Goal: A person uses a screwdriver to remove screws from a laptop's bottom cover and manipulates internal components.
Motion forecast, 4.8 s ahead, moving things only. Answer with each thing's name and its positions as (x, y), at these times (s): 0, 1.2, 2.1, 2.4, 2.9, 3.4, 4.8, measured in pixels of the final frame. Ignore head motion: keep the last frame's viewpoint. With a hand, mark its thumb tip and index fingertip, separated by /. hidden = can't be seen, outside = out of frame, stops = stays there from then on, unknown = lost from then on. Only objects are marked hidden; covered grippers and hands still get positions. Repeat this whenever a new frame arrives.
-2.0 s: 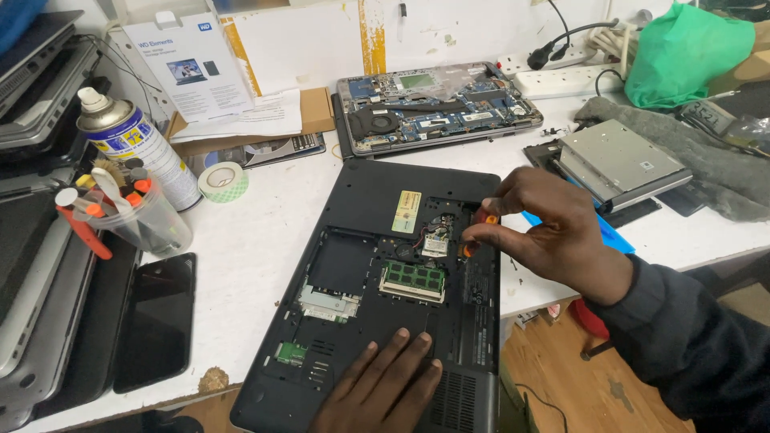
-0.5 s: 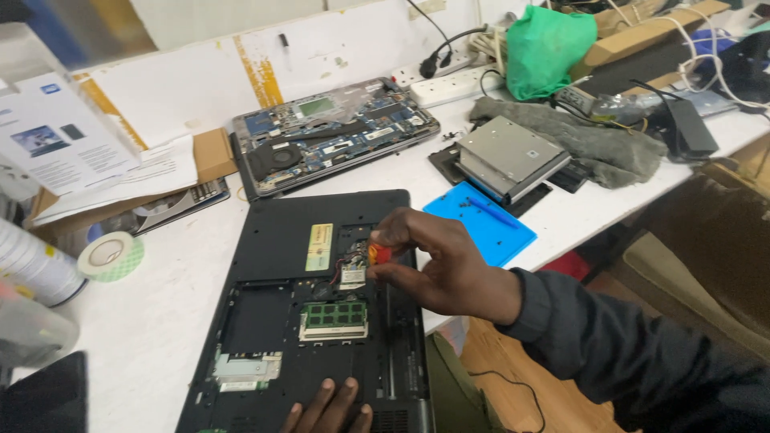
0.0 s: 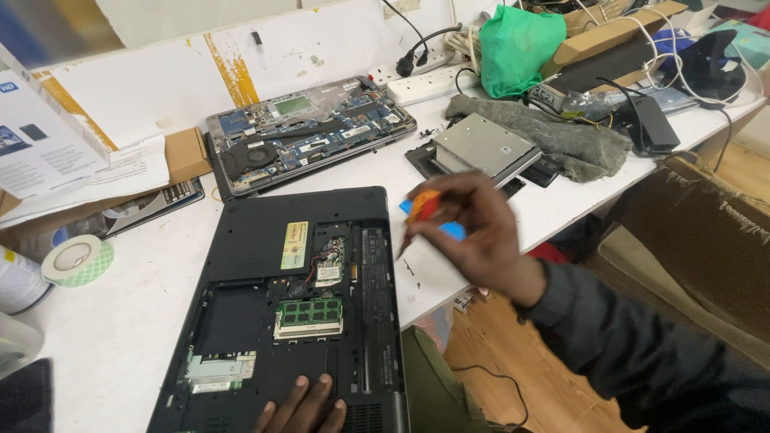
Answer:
red and orange screwdriver: (419, 214) (485, 195) (389, 175) (363, 189) (361, 194) (368, 195) (380, 204)
right hand: (415, 230)/(432, 193) (482, 201)/(495, 171) (388, 182)/(403, 146) (361, 193)/(373, 161) (362, 200)/(369, 167) (367, 198)/(380, 169) (381, 199)/(397, 177)

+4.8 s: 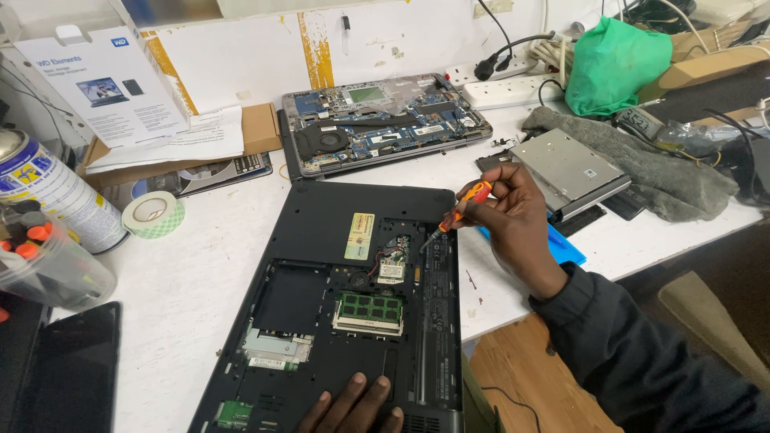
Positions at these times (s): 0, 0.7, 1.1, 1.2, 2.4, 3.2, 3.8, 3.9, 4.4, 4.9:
red and orange screwdriver: (461, 209) (461, 207) (465, 206) (466, 205) (466, 208) (435, 218) (424, 227) (423, 233) (433, 203) (416, 206)
left hand: (398, 425)/(401, 398) (438, 427)/(417, 340) (467, 328)/(437, 263) (466, 325)/(436, 261) (434, 426)/(422, 344) outside/(416, 353) (419, 415)/(397, 331) (399, 348)/(383, 285) (438, 232)/(425, 186) (431, 228)/(423, 188)
right hand: (463, 205)/(484, 184) (460, 208)/(482, 186) (463, 206)/(485, 186) (466, 205)/(488, 184) (463, 210)/(484, 186) (429, 239)/(438, 203) (428, 223)/(430, 204) (436, 222)/(423, 207) (426, 210)/(443, 200) (416, 216)/(415, 197)

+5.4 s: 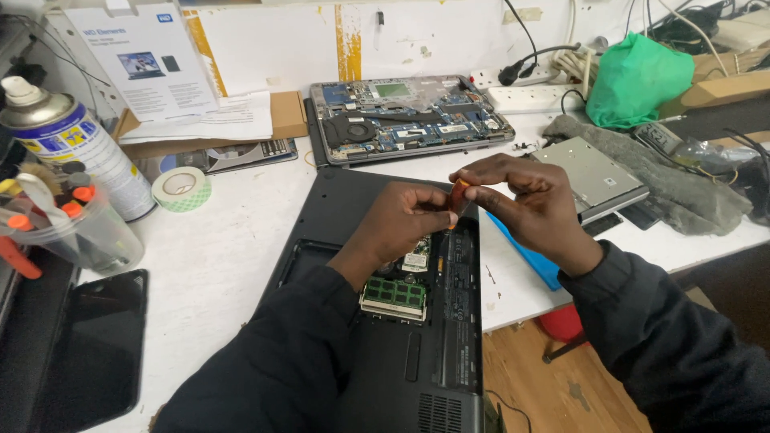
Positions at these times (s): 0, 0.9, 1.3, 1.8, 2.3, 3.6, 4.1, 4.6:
red and orange screwdriver: (457, 200) (460, 198) (453, 200) (458, 204) (470, 201) (625, 207) (608, 208) (612, 208)
left hand: (460, 219)/(459, 203) (454, 222)/(459, 201) (455, 225)/(452, 212) (447, 232)/(458, 197) (431, 230)/(454, 194) unknown
right hand: (461, 194)/(466, 184) (460, 200)/(472, 188) (453, 205)/(464, 186) (453, 216)/(467, 192) (467, 208)/(489, 183) (628, 208)/(667, 187) (612, 210)/(645, 189) (612, 212)/(653, 197)

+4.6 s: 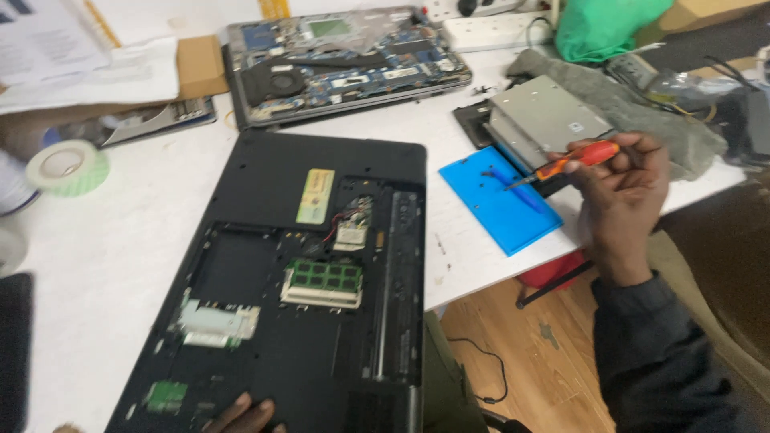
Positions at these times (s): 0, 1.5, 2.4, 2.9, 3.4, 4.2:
red and orange screwdriver: (571, 161) (410, 258) (402, 260) (401, 257) (405, 256) (406, 267)
left hand: outside/(297, 426) outside/(318, 431) stops
right hand: (570, 165)/(617, 145) (418, 282)/(427, 218) (411, 285)/(410, 226) (410, 284)/(408, 226) (413, 282)/(415, 224) (416, 289)/(415, 236)

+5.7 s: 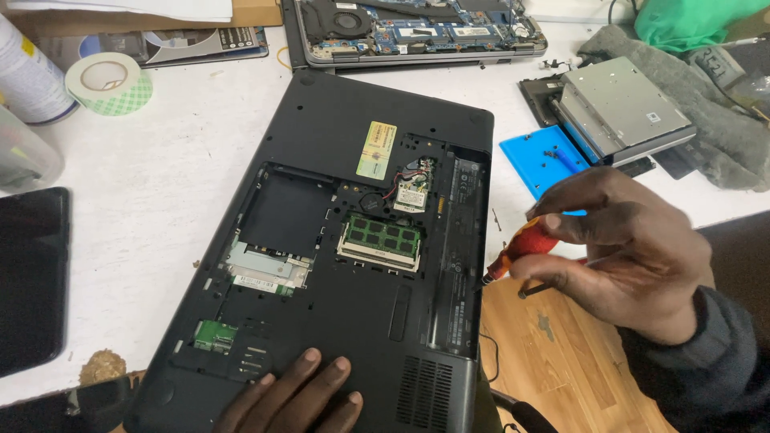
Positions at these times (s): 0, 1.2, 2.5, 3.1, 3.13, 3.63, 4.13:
red and orange screwdriver: (521, 248) (522, 257) (537, 264) (514, 254) (510, 253) (501, 265) (518, 263)
left hand: (361, 423)/(364, 391) (359, 424)/(364, 391) outside/(383, 386) outside/(447, 386) outside/(448, 386) outside/(440, 397) outside/(435, 389)
right hand: (521, 286)/(552, 231) (523, 291)/(548, 237) (536, 293)/(567, 245) (514, 277)/(553, 234) (512, 274)/(553, 229) (501, 302)/(531, 250) (510, 287)/(544, 236)

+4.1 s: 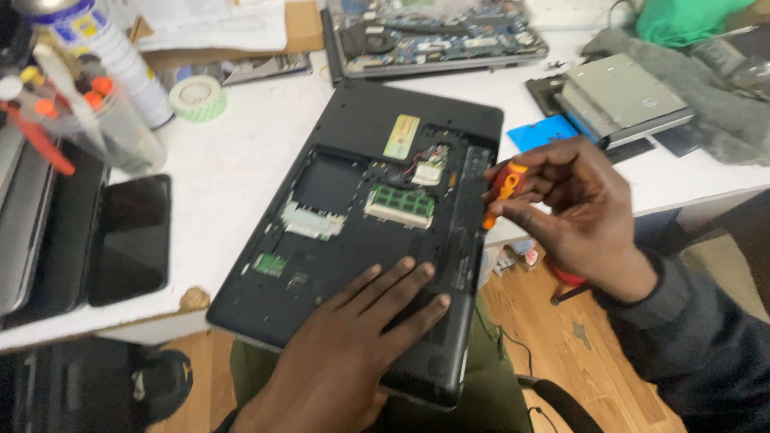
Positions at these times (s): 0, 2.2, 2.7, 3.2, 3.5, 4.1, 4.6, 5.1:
red and orange screwdriver: (503, 192) (470, 207) (454, 198) (435, 187) (467, 149) (674, 115) (646, 102) (629, 108)
left hand: (395, 396)/(446, 298) (176, 315)/(186, 241) (163, 302)/(171, 220) (191, 302)/(220, 245) (316, 277)/(321, 222) (463, 184)/(471, 150) (534, 149)/(532, 108) (530, 148)/(530, 107)
right hand: (498, 211)/(520, 170) (478, 185)/(476, 183) unknown

